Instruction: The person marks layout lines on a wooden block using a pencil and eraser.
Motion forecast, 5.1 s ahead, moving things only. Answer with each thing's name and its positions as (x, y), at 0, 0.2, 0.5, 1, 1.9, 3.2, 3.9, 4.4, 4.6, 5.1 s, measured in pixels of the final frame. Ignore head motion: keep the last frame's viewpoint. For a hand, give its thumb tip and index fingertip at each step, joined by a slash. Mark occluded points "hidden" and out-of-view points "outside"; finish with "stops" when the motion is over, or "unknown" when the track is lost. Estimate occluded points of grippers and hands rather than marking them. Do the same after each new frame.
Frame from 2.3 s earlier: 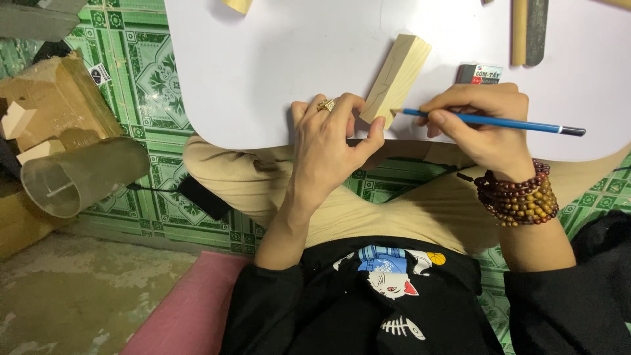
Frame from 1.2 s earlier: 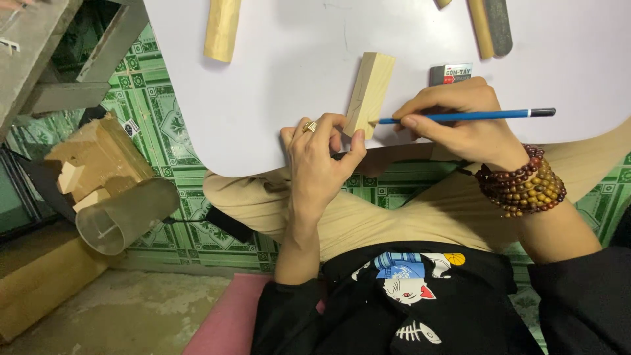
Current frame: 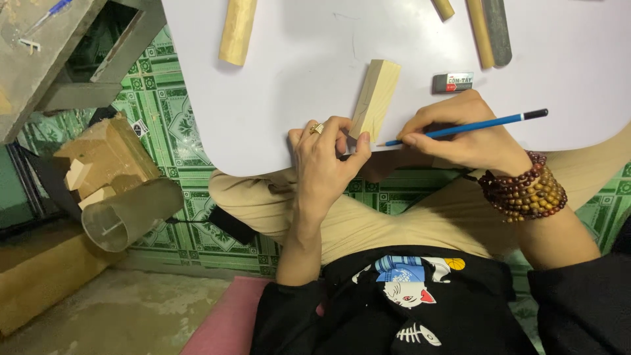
pale wooden block: (375, 101) (375, 104) (381, 107) (373, 105) (376, 114) stops
blue pencil: (463, 128) (488, 118) (499, 108) (481, 122) (476, 134) (448, 142) (449, 144) stops
left hand: (371, 137)/(351, 135) (368, 139)/(350, 134) (375, 140)/(352, 134) (359, 139)/(350, 139) (351, 134)/(342, 120) (345, 126)/(338, 116) stops
right hand: (402, 137)/(400, 141) (431, 109)/(426, 117) (448, 95)/(442, 99) (427, 114)/(419, 113) (411, 125)/(408, 123) (399, 122)/(398, 120) (400, 124)/(401, 123) (401, 125)/(402, 124) (398, 129)/(399, 126) (396, 132)/(398, 131)

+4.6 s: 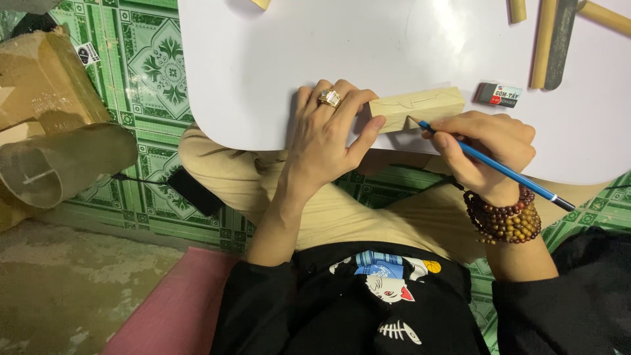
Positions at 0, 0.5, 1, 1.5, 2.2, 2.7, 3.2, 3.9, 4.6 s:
pale wooden block: (416, 108) (416, 108) (417, 108) (416, 113) (406, 96) (411, 101) (404, 121) (409, 122) (409, 122)
blue pencil: (492, 163) (489, 165) (505, 163) (499, 173) (509, 166) (510, 165) (499, 162) (500, 170) (498, 169)
left hand: (382, 117)/(371, 101) (383, 117)/(371, 103) (381, 115)/(373, 103) (388, 133)/(374, 123) (402, 139)/(369, 133) (393, 138)/(372, 131) (369, 127)/(378, 112) (372, 133)/(372, 109) (372, 132)/(373, 109)
right hand: (438, 131)/(436, 127) (434, 134)/(432, 133) (459, 125)/(453, 120) (447, 142)/(440, 139) (464, 126)/(456, 126) (460, 130)/(452, 130) (441, 129)/(433, 131) (441, 138)/(436, 138) (440, 140)/(434, 136)

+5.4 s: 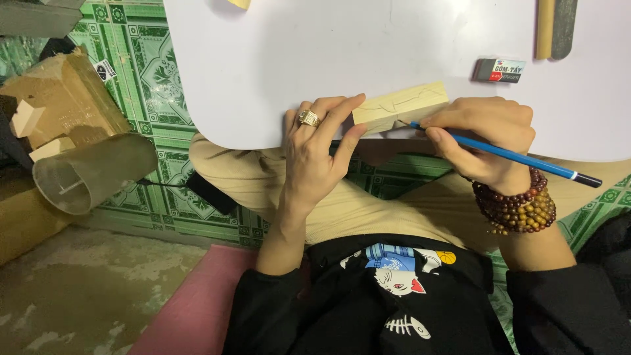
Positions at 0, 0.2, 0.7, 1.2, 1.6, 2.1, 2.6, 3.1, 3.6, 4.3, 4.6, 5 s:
pale wooden block: (400, 107) (400, 107) (400, 107) (401, 107) (400, 104) (401, 105) (402, 106) (395, 99) (397, 98) (398, 92) (388, 85) (395, 91)
blue pencil: (499, 152) (496, 151) (497, 152) (498, 151) (513, 147) (485, 168) (483, 165) (482, 172) (483, 178) (512, 117) (473, 141) (429, 156)
black eraser in printed sleeve: (499, 71) (499, 71) (499, 71) (499, 71) (499, 71) (499, 71) (499, 71) (499, 71) (499, 71) (496, 87) (449, 118) (401, 133)
left hand: (362, 123)/(360, 98) (361, 123)/(361, 98) (360, 123)/(360, 98) (362, 123)/(362, 97) (363, 122)/(361, 98) (364, 121)/(361, 101) (365, 121)/(362, 101) (367, 126)/(357, 112) (374, 130)/(358, 115) (397, 129)/(371, 116) (372, 125)/(363, 96) (376, 130)/(364, 97)
right hand: (429, 126)/(424, 128) (429, 125)/(425, 121) (428, 125)/(424, 123) (430, 126)/(427, 123) (436, 125)/(431, 121) (433, 137)/(432, 132) (431, 133)/(427, 131) (436, 139)/(437, 132) (431, 138)/(429, 132) (489, 86)/(502, 68) (440, 123)/(454, 101) (404, 139)/(402, 119)

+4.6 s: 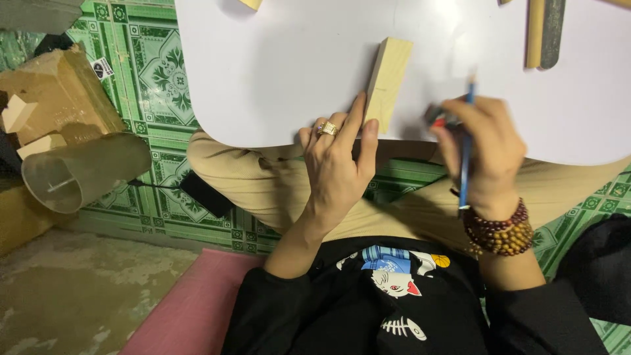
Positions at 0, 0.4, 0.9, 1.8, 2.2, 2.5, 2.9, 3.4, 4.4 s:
blue pencil: (467, 140) (427, 154) (429, 144) (427, 146) (430, 141) (427, 142) (461, 144) (459, 142) (478, 148)
black eraser in printed sleeve: (445, 118) (399, 131) (404, 121) (404, 120) (404, 113) (402, 114) (442, 82) (426, 120) (486, 97)
left hand: (371, 123)/(363, 95) (376, 128)/(365, 96) (383, 127)/(361, 103) (380, 129)/(364, 107) (380, 129)/(362, 107) (378, 129)/(363, 105) (378, 127)/(365, 102) (376, 124)/(366, 100) (372, 120)/(367, 97)
right hand: (437, 123)/(450, 102) (402, 138)/(401, 118) (403, 124)/(406, 109) (403, 119)/(409, 110) (404, 117)/(411, 106) (401, 117)/(406, 106) (437, 113)/(440, 86) (418, 126)/(434, 101) (429, 125)/(424, 115)

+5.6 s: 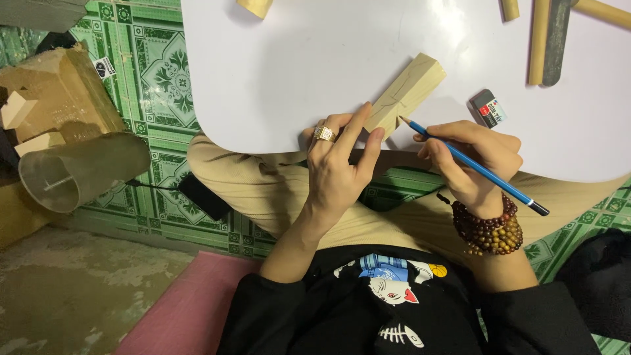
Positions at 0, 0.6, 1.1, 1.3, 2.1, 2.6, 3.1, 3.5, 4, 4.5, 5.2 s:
blue pencil: (474, 166) (474, 166) (474, 164) (474, 167) (471, 165) (468, 166) (469, 171) (470, 171) (515, 143) (507, 136) (457, 158)
black eraser in printed sleeve: (488, 108) (488, 108) (488, 108) (488, 108) (488, 108) (488, 108) (488, 108) (488, 108) (491, 109) (488, 109) (436, 137)
left hand: (378, 130)/(368, 106) (377, 129)/(368, 107) (377, 130)/(368, 106) (377, 130)/(369, 106) (379, 130)/(368, 106) (378, 129)/(369, 106) (379, 131)/(369, 108) (382, 132)/(372, 106) (389, 137)/(373, 113) (400, 142)/(377, 129) (412, 150)/(381, 145)
right hand: (434, 135)/(431, 131) (434, 135)/(430, 132) (433, 135)/(430, 131) (434, 135)/(430, 134) (431, 135)/(428, 131) (428, 137)/(423, 133) (421, 148)/(418, 143) (420, 148)/(416, 148) (495, 120)/(508, 104) (483, 110)/(503, 97) (432, 142)/(442, 124)

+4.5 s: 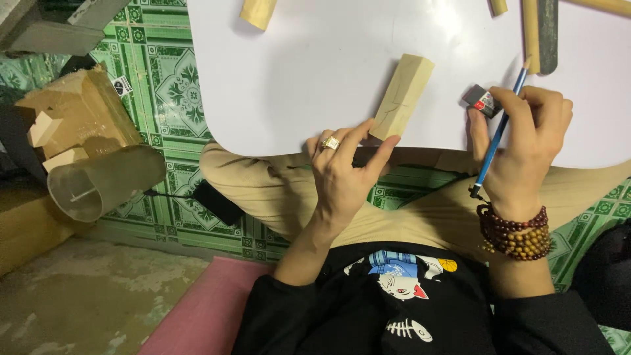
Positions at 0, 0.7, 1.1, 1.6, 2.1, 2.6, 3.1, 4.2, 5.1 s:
blue pencil: (502, 126) (453, 151) (448, 155) (460, 154) (446, 149) (494, 161) (486, 147) stops
black eraser in printed sleeve: (482, 101) (432, 131) (425, 137) (435, 134) (422, 131) (475, 103) stops
left hand: (396, 137)/(373, 126) (408, 144)/(378, 141) (405, 145)/(377, 140) (402, 145)/(374, 137) (406, 145)/(375, 138) (385, 133)/(372, 123) stops
right hand: (476, 103)/(495, 88) (428, 136)/(436, 118) (424, 141)/(426, 126) (432, 140)/(438, 122) (420, 134)/(426, 118) (486, 138)/(476, 112) (439, 130)/(433, 124) (433, 138)/(425, 133) (429, 137)/(425, 139)

